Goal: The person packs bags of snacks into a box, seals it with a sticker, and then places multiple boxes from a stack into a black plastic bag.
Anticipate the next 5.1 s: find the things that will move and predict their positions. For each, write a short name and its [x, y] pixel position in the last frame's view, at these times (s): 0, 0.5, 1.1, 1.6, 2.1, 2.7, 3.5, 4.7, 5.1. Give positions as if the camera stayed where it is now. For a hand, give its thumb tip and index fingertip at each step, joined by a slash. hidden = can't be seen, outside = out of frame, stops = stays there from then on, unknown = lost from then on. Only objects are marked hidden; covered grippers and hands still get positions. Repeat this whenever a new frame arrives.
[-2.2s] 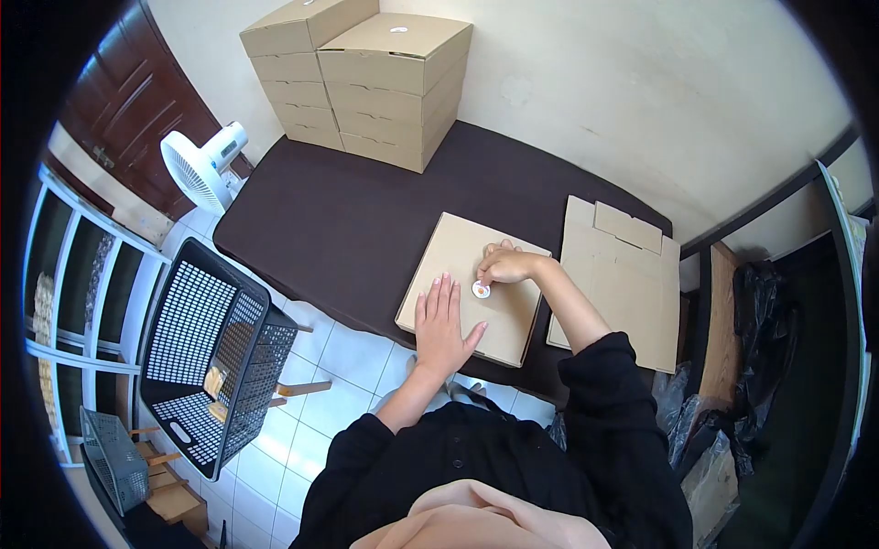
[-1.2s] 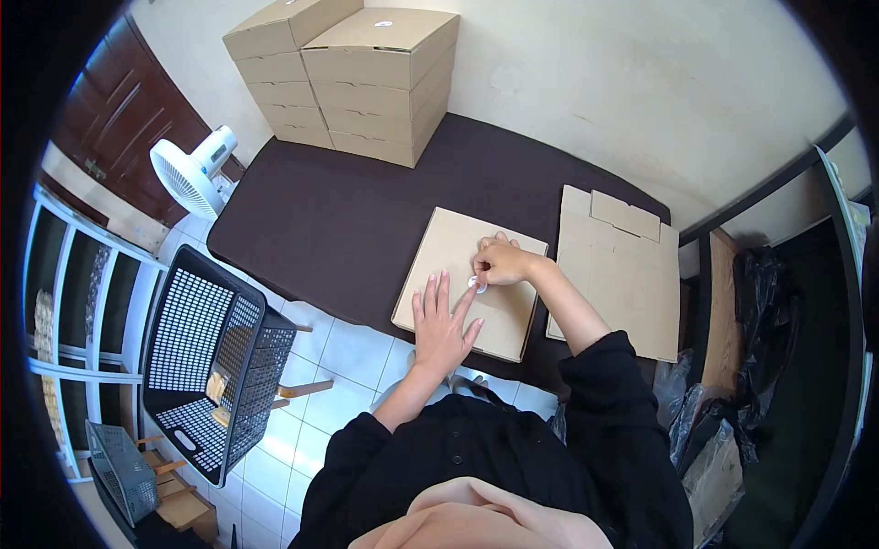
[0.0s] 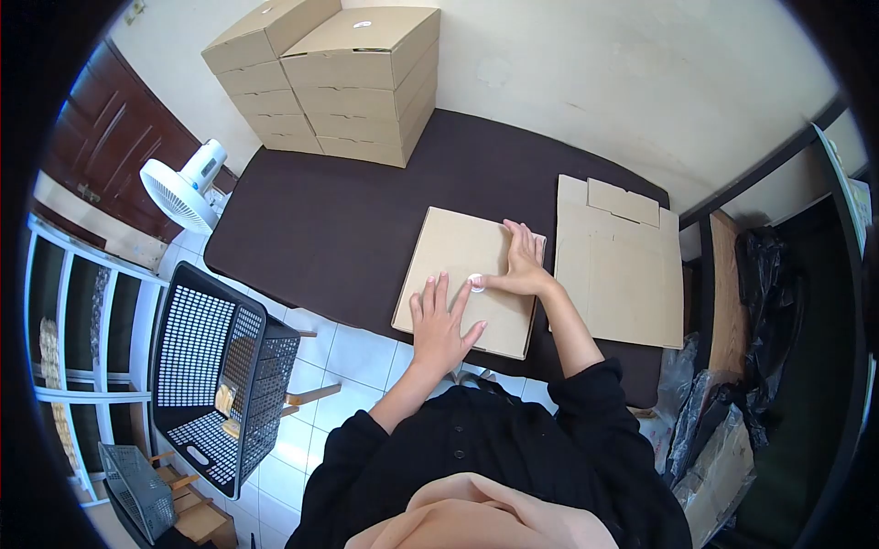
round white sticker: [477, 283] [475, 283] [475, 283] [475, 283] [478, 285] [508, 176] outside outside outside
brown cardboard box: [470, 281] [470, 281] [470, 281] [470, 281] [473, 281] [480, 178] [362, 24] [360, 14] [360, 14]
left hand: [482, 324]/[467, 282] [481, 324]/[466, 288] [479, 327]/[464, 290] [454, 316]/[443, 270] [423, 309]/[409, 274] [402, 252]/[384, 168] [270, 89]/[249, 56] [410, 208]/[392, 150] [528, 359]/[528, 306]
right hand: [478, 298]/[502, 224] [474, 273]/[511, 219] [470, 278]/[515, 220] [493, 273]/[556, 246] [512, 323]/[531, 303] [551, 269]/[560, 236] [391, 9]/outside [563, 238]/[587, 217] [716, 385]/[732, 380]

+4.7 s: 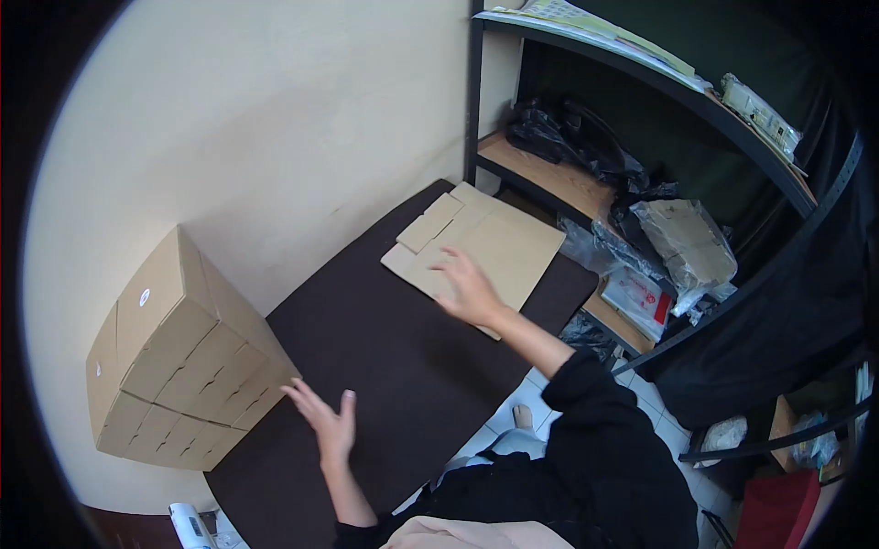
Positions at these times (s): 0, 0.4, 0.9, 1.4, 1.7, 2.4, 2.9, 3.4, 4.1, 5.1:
black plastic bag: [570, 141] [570, 141] [570, 140] [526, 240] [509, 352] [400, 362] [285, 460] [288, 513] [221, 522] [266, 485]
left hand: [347, 394]/[292, 379] [511, 366]/[470, 347] [502, 358]/[476, 347] [509, 361]/[474, 345] [490, 412]/[449, 407] [380, 508]/[363, 502] outside/[313, 548] outside outside outside
right hand: [438, 295]/[434, 268] [606, 219]/[610, 202] [615, 182]/[618, 169] [559, 356]/[562, 348] [610, 358]/[607, 316] [474, 207]/[431, 153] [380, 352]/[381, 331] [351, 436]/[335, 421] [282, 406]/[269, 382] [242, 314]/[192, 312]

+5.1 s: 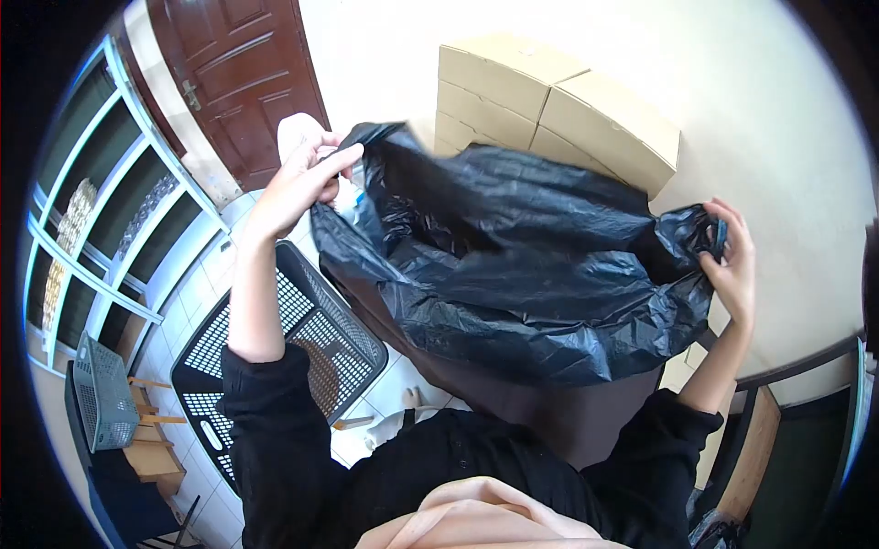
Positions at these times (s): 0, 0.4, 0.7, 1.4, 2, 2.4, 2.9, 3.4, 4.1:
black plastic bag: [508, 265] [555, 258] [548, 274] [491, 286] [498, 302] [501, 313] [503, 313] [503, 322] [511, 316]
left hand: [355, 159]/[342, 152] [499, 302]/[541, 246] [485, 363]/[493, 350] [451, 315]/[461, 261] [470, 329]/[483, 284] [461, 340]/[479, 296] [472, 335]/[491, 283] [464, 338]/[479, 295] [468, 334]/[487, 288]
right hand: [715, 256]/[710, 205] [693, 268]/[689, 212] [587, 330]/[575, 299] [515, 298]/[508, 267] [542, 358]/[521, 316] [516, 317]/[525, 282] [514, 336]/[518, 294] [522, 338]/[527, 307] [508, 331]/[519, 290]

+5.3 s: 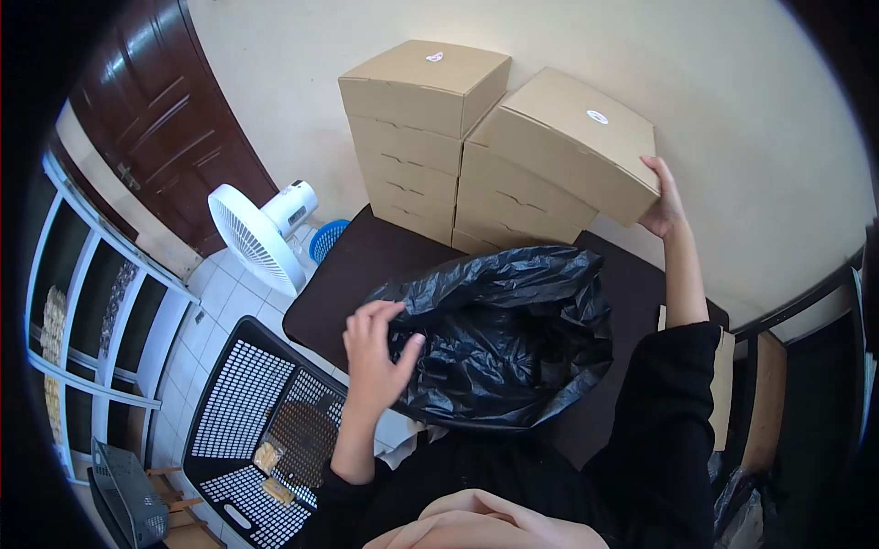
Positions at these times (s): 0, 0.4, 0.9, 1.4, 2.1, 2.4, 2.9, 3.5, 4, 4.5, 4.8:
round white sticker: [597, 117] [674, 275] [499, 318] [480, 318] [475, 330] stops
brown cardboard box: [577, 141] [623, 293] [491, 337] [478, 326] [470, 332] [472, 334] stops
brown cardboard box: [519, 184] [519, 184] [519, 184] [519, 184] [519, 184] [519, 184] [519, 184] [519, 184] [519, 184] [540, 153] [570, 185]
black plastic bag: [492, 336] [470, 344] [481, 335] [469, 335] [470, 335] [479, 339] [459, 335] [466, 342] [462, 331] stops
left hand: [420, 342]/[404, 310] [396, 340]/[388, 324] [440, 404]/[440, 382] [436, 427]/[425, 403] [496, 426]/[495, 411] [494, 417]/[468, 401] [414, 365]/[372, 319] [445, 401]/[419, 341] [444, 387]/[418, 345] [444, 386]/[415, 349] [444, 386]/[405, 337]
right hand: [647, 157]/[626, 167] [701, 308]/[675, 295] [556, 340]/[532, 346] [537, 327]/[519, 327] [518, 348]/[531, 350] [544, 391]/[555, 389] [497, 339]/[532, 301] [506, 388]/[524, 319] [533, 382]/[534, 333] [596, 171]/[588, 184] [627, 214]/[609, 216]

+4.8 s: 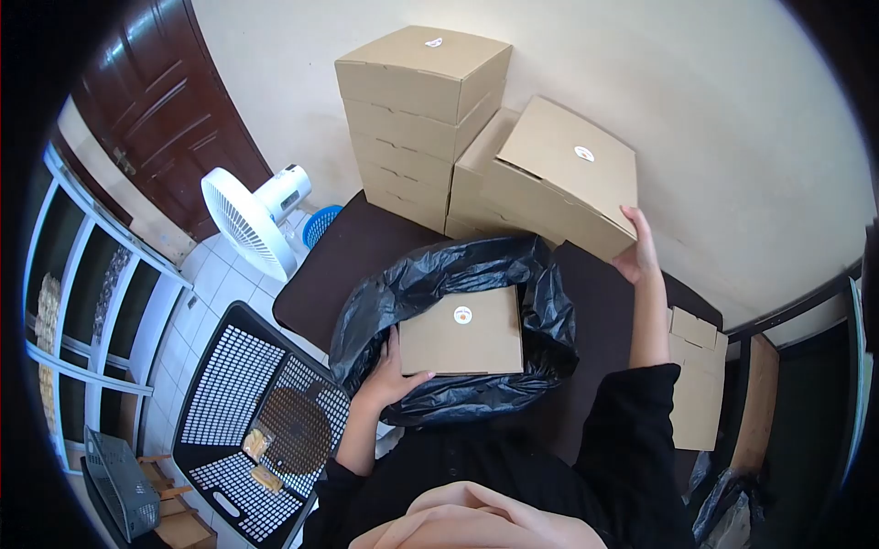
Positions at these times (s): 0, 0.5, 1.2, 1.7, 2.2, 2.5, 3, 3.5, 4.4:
brown cardboard box: [567, 176] [507, 351] [464, 302] stops
brown cardboard box: [422, 69] [422, 69] [422, 69] [422, 69] [422, 69] [422, 69] [422, 69] [428, 79] [461, 292]
left hand: [432, 375]/[395, 324] [405, 306]/[392, 282] [428, 341]/[391, 287] [427, 351]/[390, 296] [450, 323]/[449, 282] [452, 326]/[456, 289] [470, 345]/[465, 304] [485, 374]/[463, 300] [387, 283]/[380, 258]
right hand: [624, 207]/[605, 208] [606, 376]/[574, 374] [519, 332]/[527, 301] [452, 322]/[467, 281] [458, 323]/[476, 282] [463, 345]/[471, 306] [470, 220]/[476, 177] [459, 135]/[447, 80] [531, 364]/[535, 345]

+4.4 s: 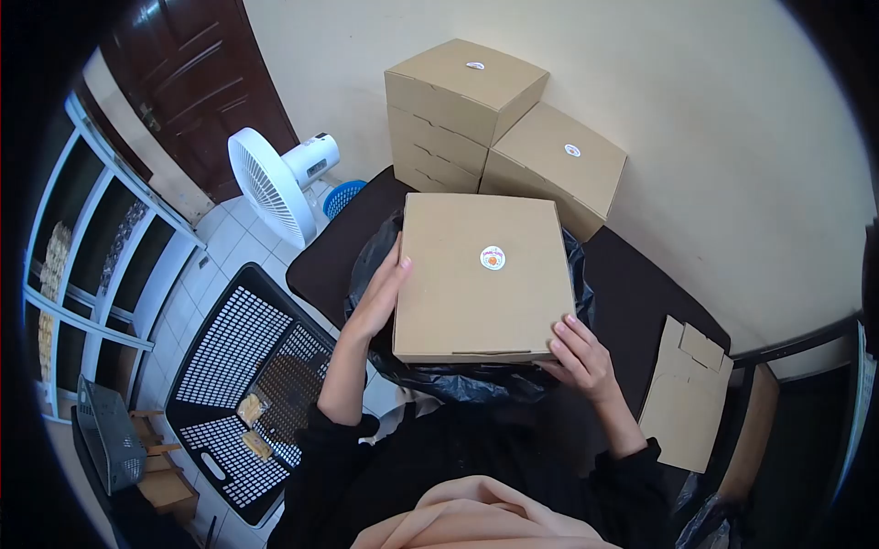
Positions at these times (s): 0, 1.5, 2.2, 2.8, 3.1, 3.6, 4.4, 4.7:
brown cardboard box: [483, 277] [491, 272] [491, 272] [491, 272] [491, 272] [491, 272] [553, 258] [593, 249]
black plastic bag: [470, 316] [483, 301] [493, 281] [498, 286] [484, 290] [490, 303] [483, 291] [508, 337]
left hand: [413, 258]/[406, 233] [381, 263]/[377, 229] [415, 167]/[413, 168] [390, 224]/[382, 209] [399, 299]/[388, 259] [357, 328]/[377, 308] [200, 111]/[241, 72] [191, 51]/outside
right hand: [545, 358]/[553, 338] [614, 247]/[616, 227] [620, 236]/[616, 215] [641, 288]/[644, 286] [594, 317]/[586, 328] [646, 311]/[627, 274] [765, 207]/[747, 196] [796, 222]/[778, 195]

